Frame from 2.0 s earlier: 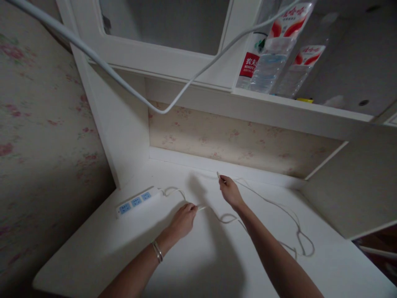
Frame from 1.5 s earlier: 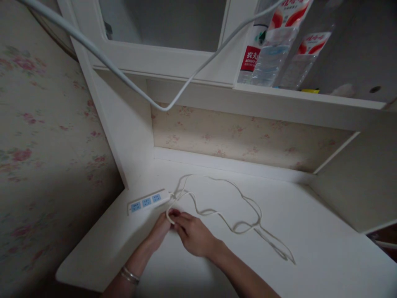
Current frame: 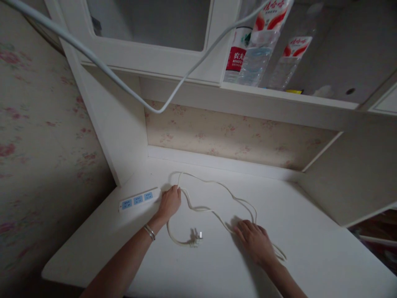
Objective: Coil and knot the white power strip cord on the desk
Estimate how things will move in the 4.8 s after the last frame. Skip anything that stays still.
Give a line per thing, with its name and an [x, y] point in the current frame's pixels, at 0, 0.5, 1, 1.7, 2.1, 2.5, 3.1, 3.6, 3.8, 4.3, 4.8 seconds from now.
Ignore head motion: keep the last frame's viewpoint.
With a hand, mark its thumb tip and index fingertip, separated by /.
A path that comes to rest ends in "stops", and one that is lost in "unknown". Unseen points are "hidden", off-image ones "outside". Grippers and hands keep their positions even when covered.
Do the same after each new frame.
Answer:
white power strip with cord: [202, 209] [211, 213] [214, 218] [185, 208] [188, 234] [184, 233] [187, 216] [192, 215] [193, 212] [219, 198] [223, 216]
left hand: [179, 189]/[179, 191] [173, 188]/[173, 197] [178, 193]/[176, 204] [170, 219]/[168, 226] [184, 209]/[180, 219] [172, 209]/[175, 212] [173, 212]/[170, 223] [176, 219]/[172, 215] [172, 212]/[169, 208] [157, 199]/[160, 201] [169, 206]/[177, 196]

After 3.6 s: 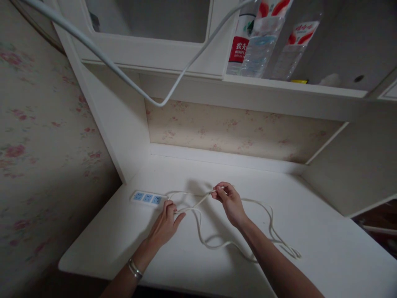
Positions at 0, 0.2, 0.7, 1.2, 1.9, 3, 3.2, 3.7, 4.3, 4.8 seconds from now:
white power strip with cord: [197, 209] [199, 206] [223, 192] [228, 209] [228, 208] [207, 189] [204, 185] [211, 185] [216, 198] [233, 190]
left hand: [181, 213]/[177, 210] [178, 207]/[175, 203] [162, 195]/[165, 197] [175, 201]/[182, 192] [214, 201]/[212, 202] [152, 170]/[150, 175] [157, 173]/[155, 177] [182, 193]/[180, 199] [201, 221]/[201, 231] [220, 211]/[222, 215]
right hand: [219, 187]/[218, 187] [233, 183]/[232, 183] unknown

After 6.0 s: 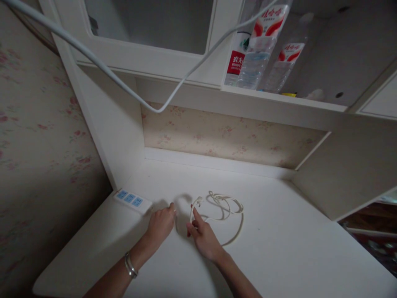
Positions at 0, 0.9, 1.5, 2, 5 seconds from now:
white power strip with cord: [218, 204] [218, 192] [218, 196] [218, 196] [224, 207]
left hand: [174, 211]/[173, 211] [176, 233]/[175, 240] [179, 212]/[181, 223] [178, 215]/[177, 225] [167, 203]/[165, 213]
right hand: [189, 224]/[192, 205] [197, 202]/[197, 193] [182, 227]/[175, 220] [194, 207]/[193, 202] [307, 229]/[299, 232]

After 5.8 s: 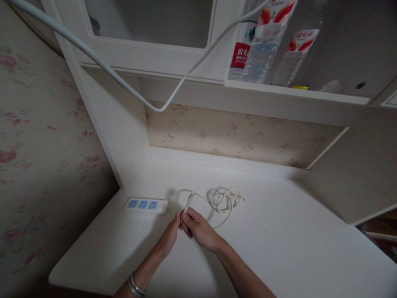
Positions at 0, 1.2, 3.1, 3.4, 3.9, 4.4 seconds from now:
white power strip with cord: [220, 199] [201, 193] [224, 200] [221, 195] [220, 201] [212, 201]
left hand: [179, 212]/[187, 231] [190, 223]/[190, 215] [176, 208]/[170, 220] [174, 206]/[175, 213] [180, 216]/[186, 209] [185, 229]/[185, 224]
right hand: [183, 211]/[182, 224] [213, 184]/[211, 182] unknown

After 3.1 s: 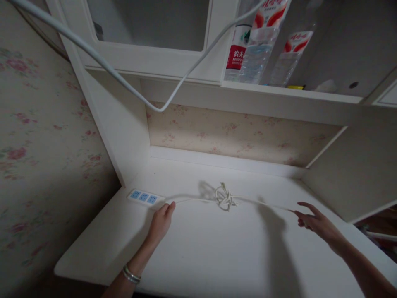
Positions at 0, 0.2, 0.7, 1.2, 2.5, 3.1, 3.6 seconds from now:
white power strip with cord: [223, 197] [220, 192] [218, 198] [211, 197] [210, 187] [217, 197] [205, 189]
left hand: [176, 204]/[170, 216] [174, 202]/[175, 209] [180, 212]/[186, 206] [185, 225]/[185, 220] [182, 217]/[184, 207] [176, 199]/[179, 198] [179, 197]/[182, 202]

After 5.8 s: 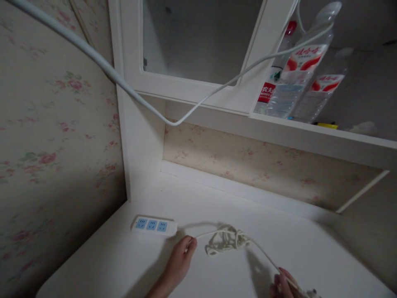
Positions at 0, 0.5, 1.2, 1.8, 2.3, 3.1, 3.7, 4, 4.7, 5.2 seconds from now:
white power strip with cord: [226, 238] [229, 248] [221, 245] [208, 279] [212, 281] [209, 277] [210, 275] [214, 253] [224, 254] [207, 251]
left hand: [197, 239]/[197, 249] [194, 240]/[198, 240] [192, 237]/[197, 232] [192, 241]/[194, 234] [192, 244]/[196, 233] [195, 244]/[198, 254] [194, 241]/[196, 256] [195, 241]/[190, 257] [194, 240]/[192, 247] [191, 235]/[191, 248]

